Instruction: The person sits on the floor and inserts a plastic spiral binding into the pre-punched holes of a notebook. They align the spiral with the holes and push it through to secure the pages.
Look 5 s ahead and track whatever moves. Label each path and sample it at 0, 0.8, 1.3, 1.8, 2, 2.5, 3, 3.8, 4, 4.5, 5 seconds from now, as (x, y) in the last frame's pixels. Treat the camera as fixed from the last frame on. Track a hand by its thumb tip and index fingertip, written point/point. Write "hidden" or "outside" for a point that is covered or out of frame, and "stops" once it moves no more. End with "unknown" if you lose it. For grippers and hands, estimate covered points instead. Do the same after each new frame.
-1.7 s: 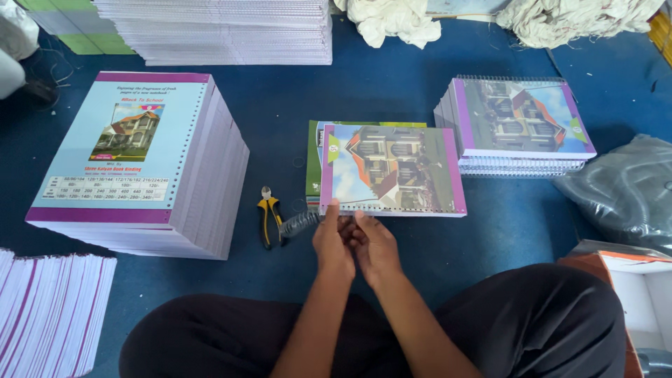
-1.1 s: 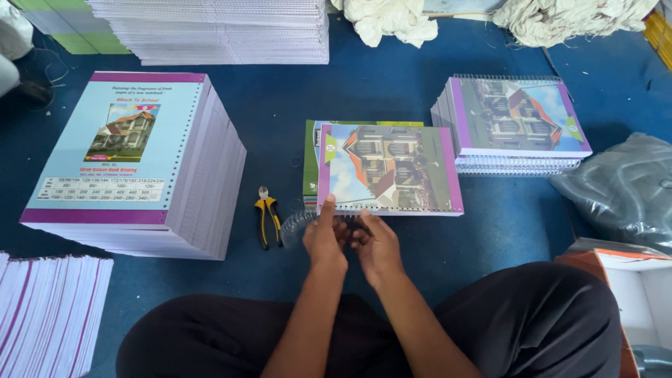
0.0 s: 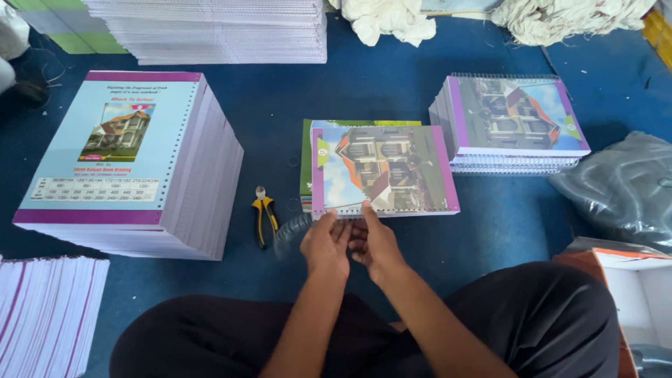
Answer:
left hand: (331, 214)/(330, 212) (333, 216)/(330, 214) (325, 208)/(332, 208) (331, 206)/(333, 216) (332, 208)/(332, 215) (325, 208)/(325, 215) (312, 211)/(320, 208) (322, 199)/(322, 199) (320, 200)/(319, 200) (322, 206)/(322, 213) (319, 197)/(323, 212)
right hand: (366, 205)/(351, 224) (366, 212)/(364, 220) (357, 220)/(358, 212) (356, 220)/(354, 214) (355, 218)/(356, 211) (350, 215)/(346, 211) (355, 216)/(352, 217) (363, 213)/(355, 216) (364, 207)/(353, 217) (378, 202)/(366, 207) (361, 215)/(354, 215)

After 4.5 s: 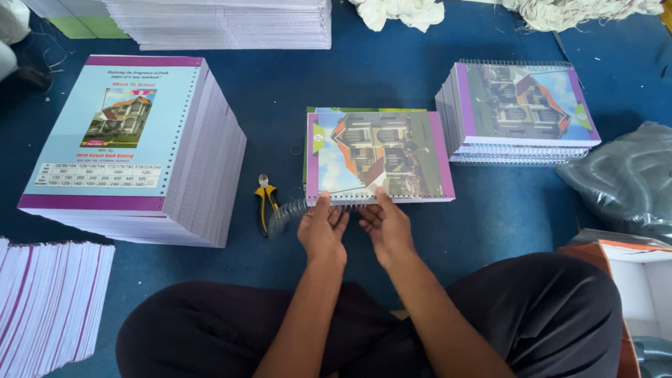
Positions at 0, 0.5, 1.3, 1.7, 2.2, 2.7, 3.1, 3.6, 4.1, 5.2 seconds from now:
right hand: (381, 192)/(370, 196) (364, 204)/(357, 204) (369, 197)/(361, 208) (363, 207)/(367, 193) (368, 200)/(360, 199) (364, 198)/(360, 203) (356, 209)/(359, 197) (362, 202)/(355, 205) (375, 196)/(361, 210) (362, 206)/(365, 192)

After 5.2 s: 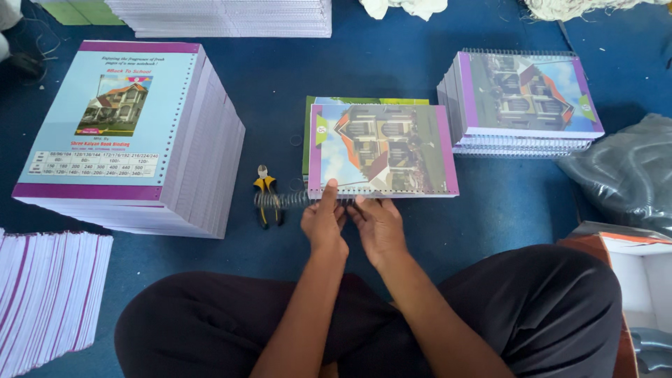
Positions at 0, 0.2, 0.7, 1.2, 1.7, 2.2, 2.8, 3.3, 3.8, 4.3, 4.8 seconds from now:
right hand: (362, 198)/(365, 183) (364, 194)/(366, 188) (362, 198)/(362, 186) (364, 190)/(360, 197) (362, 197)/(363, 190) (369, 192)/(359, 195) (367, 191)/(362, 201) (377, 188)/(366, 196) (380, 185)/(365, 195) (376, 185)/(365, 200) (364, 199)/(367, 190)

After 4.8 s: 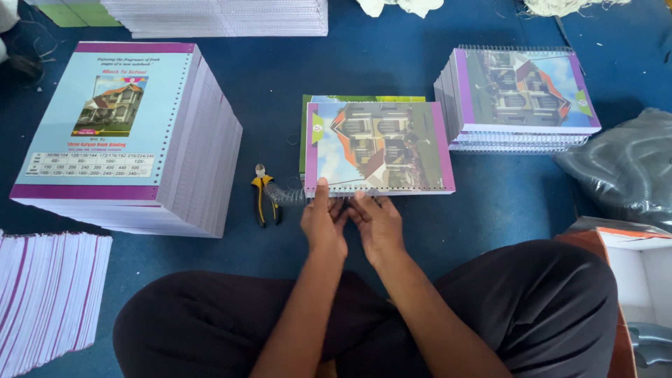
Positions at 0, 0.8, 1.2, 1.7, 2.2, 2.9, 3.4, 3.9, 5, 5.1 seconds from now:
right hand: (362, 197)/(365, 188) (357, 196)/(359, 190) (365, 187)/(358, 194) (364, 187)/(360, 196) (363, 196)/(361, 193) (378, 189)/(366, 193) (379, 187)/(366, 195) (365, 194)/(369, 187) (366, 186)/(361, 194) (365, 185)/(360, 196)

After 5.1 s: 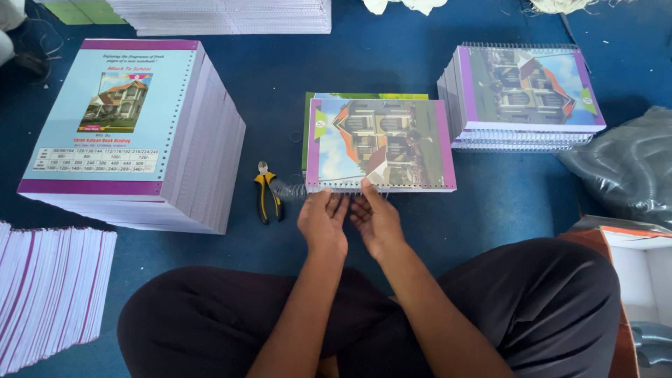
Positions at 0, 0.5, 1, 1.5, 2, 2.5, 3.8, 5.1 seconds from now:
left hand: (325, 191)/(323, 187) (317, 188)/(320, 184) (329, 181)/(324, 197) (328, 190)/(323, 185) (315, 185)/(323, 183) (315, 179)/(320, 190) (326, 179)/(325, 193) (332, 182)/(331, 189)
right hand: (368, 183)/(362, 193) (363, 187)/(362, 191) (384, 186)/(372, 187) (390, 180)/(371, 188) (390, 187)/(374, 189) (390, 186)/(377, 191) (376, 185)/(376, 180) (366, 193)/(366, 184)

